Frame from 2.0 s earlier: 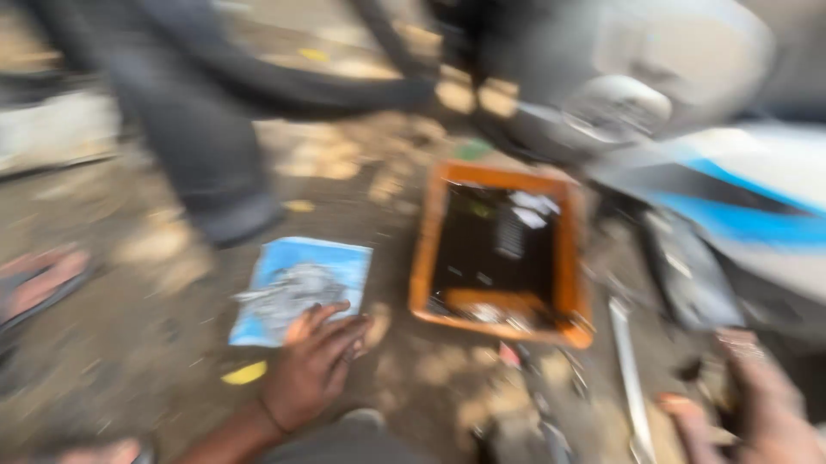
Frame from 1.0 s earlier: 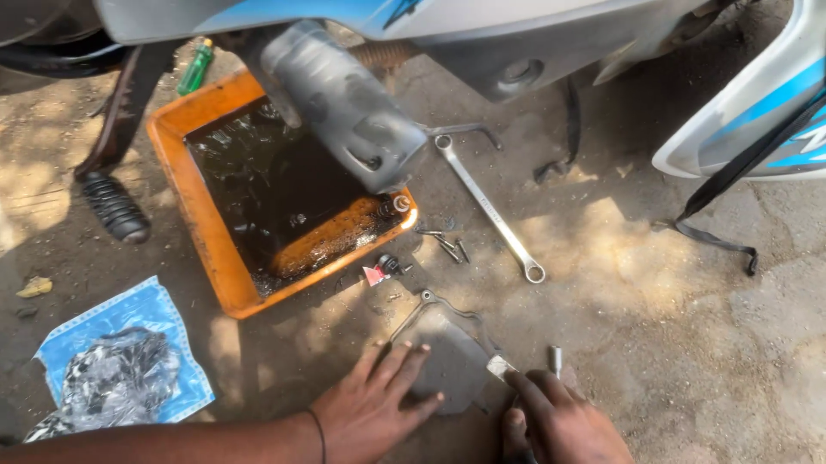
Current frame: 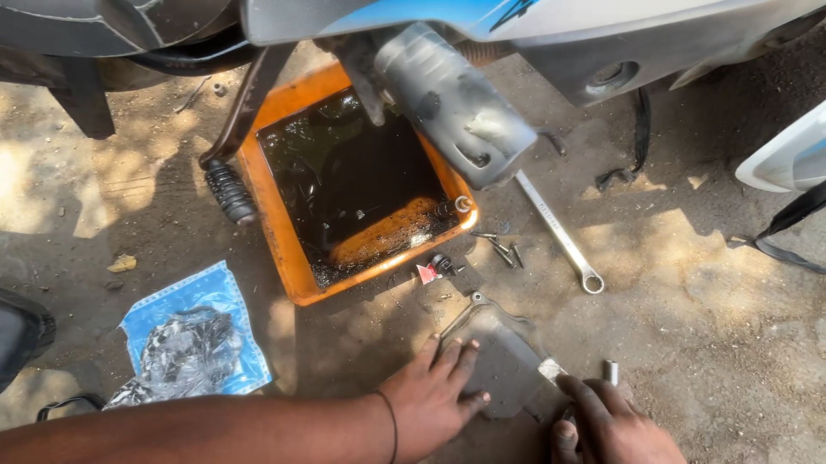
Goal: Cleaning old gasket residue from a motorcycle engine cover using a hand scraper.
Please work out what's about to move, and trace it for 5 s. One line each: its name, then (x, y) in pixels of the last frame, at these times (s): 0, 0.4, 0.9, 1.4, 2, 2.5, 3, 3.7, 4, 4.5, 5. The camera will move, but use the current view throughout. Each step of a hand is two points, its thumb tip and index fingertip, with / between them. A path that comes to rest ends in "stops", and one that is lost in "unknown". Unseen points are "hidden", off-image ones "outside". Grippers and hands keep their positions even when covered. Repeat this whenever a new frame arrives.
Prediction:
flat metal scraper with orange handle: (558, 376) (559, 371) (539, 348) (534, 347) (501, 325) (530, 345) (538, 382) (528, 372) (514, 360) (506, 346) (530, 353)
left hand: (450, 425)/(486, 393) (456, 419)/(487, 391) (446, 419)/(482, 389) (440, 422)/(476, 390) (441, 420)/(475, 390) (409, 450)/(434, 416) (374, 418)/(425, 353) (392, 437)/(430, 357) (390, 435)/(429, 356) (390, 435)/(434, 357) (400, 425)/(436, 348)
right hand: (565, 420)/(561, 374) (571, 423)/(557, 368) (574, 415)/(541, 347) (574, 402)/(539, 343) (548, 355)/(503, 324) (562, 383)/(535, 348) (561, 423)/(540, 382) (544, 408)/(525, 364) (545, 400)/(517, 360) (541, 390)/(511, 347) (562, 384)/(536, 349)

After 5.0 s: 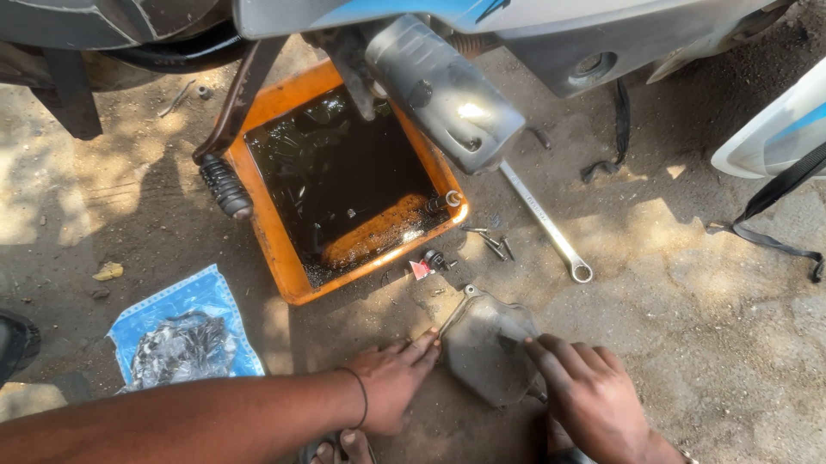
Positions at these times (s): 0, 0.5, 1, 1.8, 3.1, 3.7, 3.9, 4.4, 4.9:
flat metal scraper with orange handle: (524, 342) (562, 354) (535, 373) (540, 379) (522, 365) (517, 356) stops
left hand: (400, 421)/(432, 343) (414, 438)/(433, 364) (432, 404)/(428, 325) (425, 377)/(432, 339) (430, 378)/(431, 349) (425, 377)/(431, 350) (419, 379)/(430, 345) stops
right hand: (556, 370)/(530, 337) (566, 377)/(568, 348) (556, 406)/(545, 376) (577, 419)/(548, 379) (564, 405)/(531, 364) (555, 400)/(523, 354) stops

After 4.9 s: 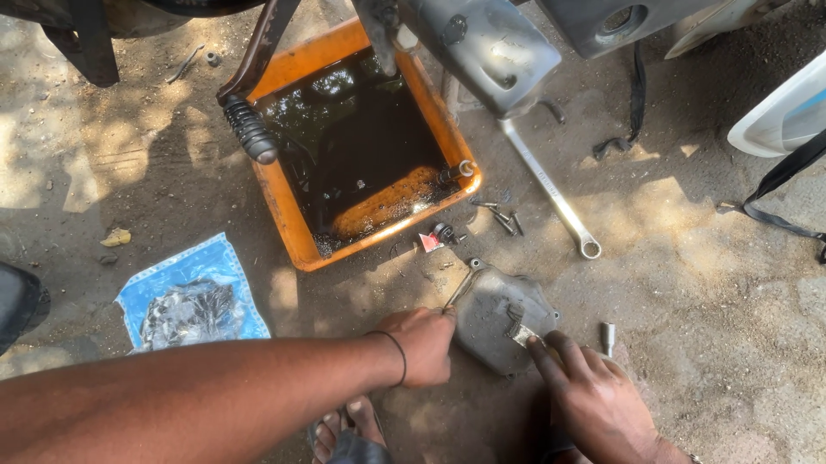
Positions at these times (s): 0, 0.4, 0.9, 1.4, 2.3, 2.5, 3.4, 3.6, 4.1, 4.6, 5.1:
flat metal scraper with orange handle: (527, 338) (525, 338) (521, 337) (509, 326) (527, 326) (528, 324) (520, 329) (520, 326) (515, 330) (534, 334) (520, 336)
left hand: (432, 358)/(438, 321) (431, 360)/(439, 313) (428, 364)/(439, 310) (428, 364)/(434, 319) (429, 363)/(435, 312) (429, 364)/(436, 312) (428, 366)/(433, 321) (428, 365)/(434, 319) (425, 366)/(432, 332) (423, 363)/(428, 343) (418, 366)/(424, 344)
right hand: (567, 379)/(532, 336) (562, 380)/(532, 336) (555, 374)/(525, 332) (550, 369)/(515, 324) (573, 363)/(530, 323) (571, 352)/(524, 321) (559, 355)/(518, 326) (562, 348)/(517, 323) (554, 354)/(513, 329) (571, 356)/(539, 332) (552, 379)/(525, 335)

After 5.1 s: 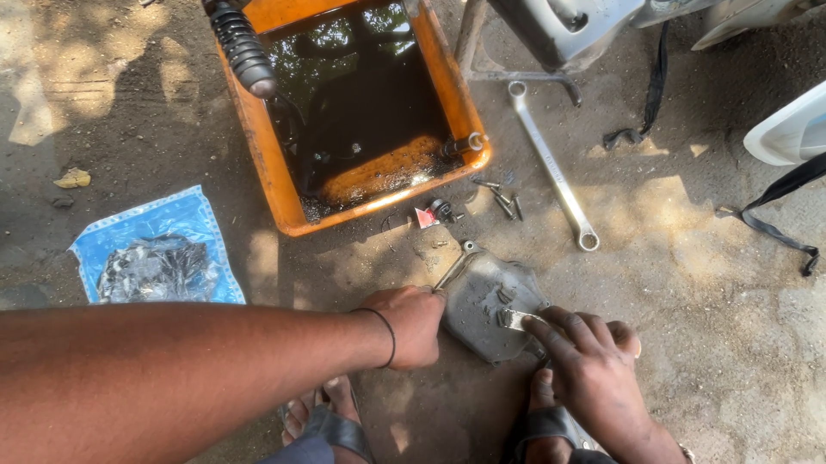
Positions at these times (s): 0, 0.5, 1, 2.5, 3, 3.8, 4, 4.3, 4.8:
flat metal scraper with orange handle: (520, 321) (528, 326) (515, 328) (539, 313) (536, 316) (552, 334) (548, 341) (540, 348) (544, 354)
left hand: (415, 342)/(421, 321) (418, 342)/(427, 312) (416, 343)/(423, 315) (399, 327)/(400, 318) (408, 328)/(409, 320) (416, 335)/(439, 276) (417, 340)/(442, 279) (417, 337)/(441, 278) (421, 339)/(446, 270)
right hand: (547, 366)/(527, 320) (557, 370)/(534, 325) (543, 372)/(517, 324) (553, 348)/(548, 315) (555, 358)/(543, 320) (568, 361)/(565, 332) (562, 359)/(562, 330) (552, 382)/(551, 346) (563, 393)/(550, 353)

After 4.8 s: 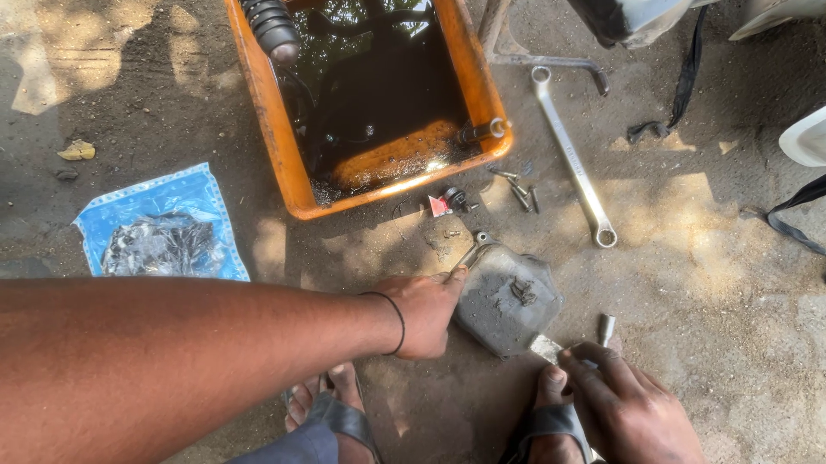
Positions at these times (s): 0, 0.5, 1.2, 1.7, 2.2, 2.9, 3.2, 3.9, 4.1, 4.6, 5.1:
flat metal scraper with orange handle: (551, 352) (540, 348) (528, 342) (518, 331) (502, 318) (497, 308) (493, 299) (528, 321) (526, 317) (527, 320) (541, 330)
left hand: (426, 333)/(453, 262) (431, 329)/(449, 272) (436, 330)/(439, 297) (432, 328)/(438, 300) (429, 328)/(443, 285) (423, 334)/(454, 273) (424, 334)/(450, 277) (420, 325)/(454, 269) (422, 326)/(454, 268) (425, 323)/(443, 286) (423, 322)/(449, 276)
right hand: (569, 393)/(557, 352) (568, 393)/(547, 349) (561, 376)/(532, 336) (553, 375)/(528, 330) (540, 361)/(514, 320) (529, 354)/(510, 305) (524, 344)/(507, 302) (547, 359)/(536, 324) (549, 352)/(533, 315) (557, 356)/(541, 313) (561, 352)/(557, 322)

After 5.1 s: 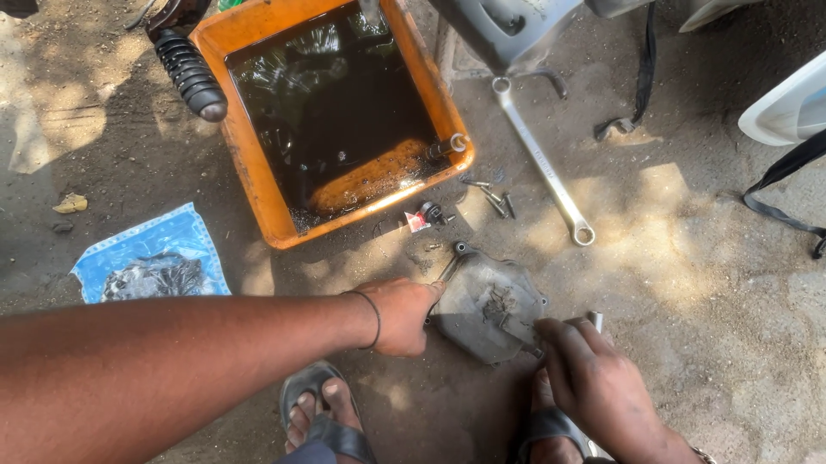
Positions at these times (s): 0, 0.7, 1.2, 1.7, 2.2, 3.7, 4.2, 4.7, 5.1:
flat metal scraper with orange handle: (525, 333) (536, 313) (515, 314) (511, 314) (530, 313) (509, 314) (520, 311) (522, 311) (504, 311)
left hand: (407, 336)/(432, 288) (408, 335)/(433, 289) (409, 334)/(436, 288) (415, 343)/(458, 271) (412, 348)/(454, 271) (415, 342)/(456, 269) (413, 342)/(453, 272) stops
right hand: (546, 353)/(540, 324) (559, 344)/(536, 303) (555, 344)/(513, 301) (557, 354)/(516, 302) (558, 363)/(538, 314) (551, 366)/(518, 306) (578, 352)/(526, 306) (547, 353)/(529, 313) (525, 357)/(512, 314)

